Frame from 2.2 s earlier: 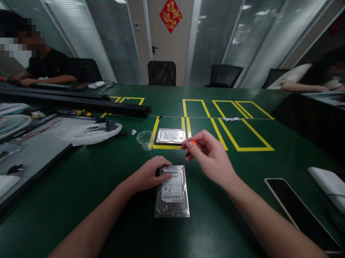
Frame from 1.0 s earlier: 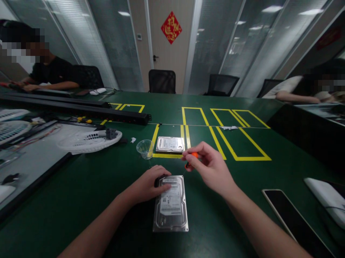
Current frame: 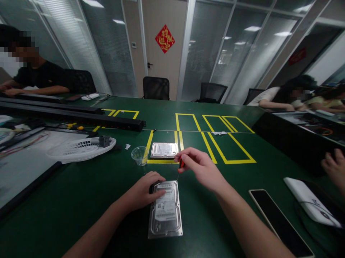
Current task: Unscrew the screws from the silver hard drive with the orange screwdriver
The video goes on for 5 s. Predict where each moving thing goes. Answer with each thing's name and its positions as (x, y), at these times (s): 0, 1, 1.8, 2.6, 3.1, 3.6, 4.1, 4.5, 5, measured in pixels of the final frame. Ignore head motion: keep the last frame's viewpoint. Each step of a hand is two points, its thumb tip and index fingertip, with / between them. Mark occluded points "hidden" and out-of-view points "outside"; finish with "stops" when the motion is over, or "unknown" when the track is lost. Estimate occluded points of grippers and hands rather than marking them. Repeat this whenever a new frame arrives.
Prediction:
right hand: (180, 154)/(178, 159) (180, 155)/(178, 159) (181, 154)/(175, 157) (176, 158)/(169, 165) (174, 159)/(171, 162) (175, 159)/(176, 161) (175, 157)/(174, 159) (178, 154)/(172, 159) (176, 157)/(171, 161)

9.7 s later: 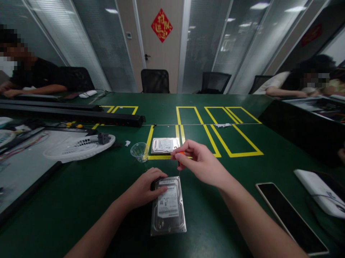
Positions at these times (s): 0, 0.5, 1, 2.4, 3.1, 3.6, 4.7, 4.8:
right hand: (174, 154)/(175, 155) (174, 155)/(174, 156) (177, 151)/(171, 156) (174, 155)/(175, 155) (179, 153)/(173, 155) (175, 161)/(179, 164) (175, 161)/(172, 163) (178, 158)/(171, 160)

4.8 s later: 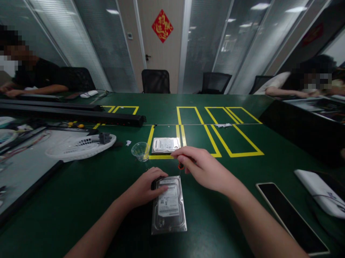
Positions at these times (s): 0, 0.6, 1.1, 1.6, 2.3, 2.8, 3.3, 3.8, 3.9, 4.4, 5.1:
right hand: (179, 158)/(171, 159) (178, 161)/(173, 162) (178, 159)/(177, 159) (181, 155)/(176, 156) (181, 155)/(176, 157) (180, 156)/(173, 157) (178, 159)/(179, 159) (180, 156)/(177, 157) (178, 160)/(180, 160) (180, 154)/(174, 157) (178, 156)/(175, 160)

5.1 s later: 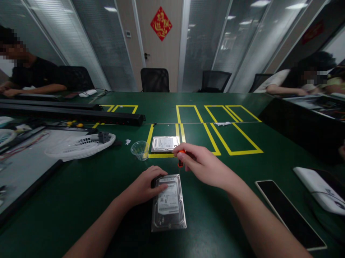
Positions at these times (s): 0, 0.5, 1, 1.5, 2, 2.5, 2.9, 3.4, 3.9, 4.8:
right hand: (178, 154)/(174, 159) (178, 161)/(179, 161) (177, 155)/(170, 156) (176, 161)/(177, 163) (177, 157)/(171, 157) (176, 162)/(177, 163) (176, 155)/(172, 156) (177, 163)/(178, 161) (175, 160)/(171, 159) (172, 165)/(174, 165)

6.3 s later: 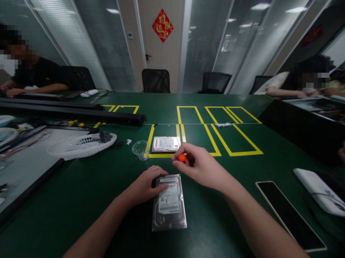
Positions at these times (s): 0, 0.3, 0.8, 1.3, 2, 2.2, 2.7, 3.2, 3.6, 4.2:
right hand: (174, 163)/(176, 162) (177, 163)/(168, 158) (176, 162)/(173, 160) (177, 162)/(179, 161) (177, 162)/(179, 164) (179, 162)/(178, 163) (177, 158)/(176, 160) (176, 162)/(187, 164) (176, 161)/(177, 162) (177, 159)/(170, 160)

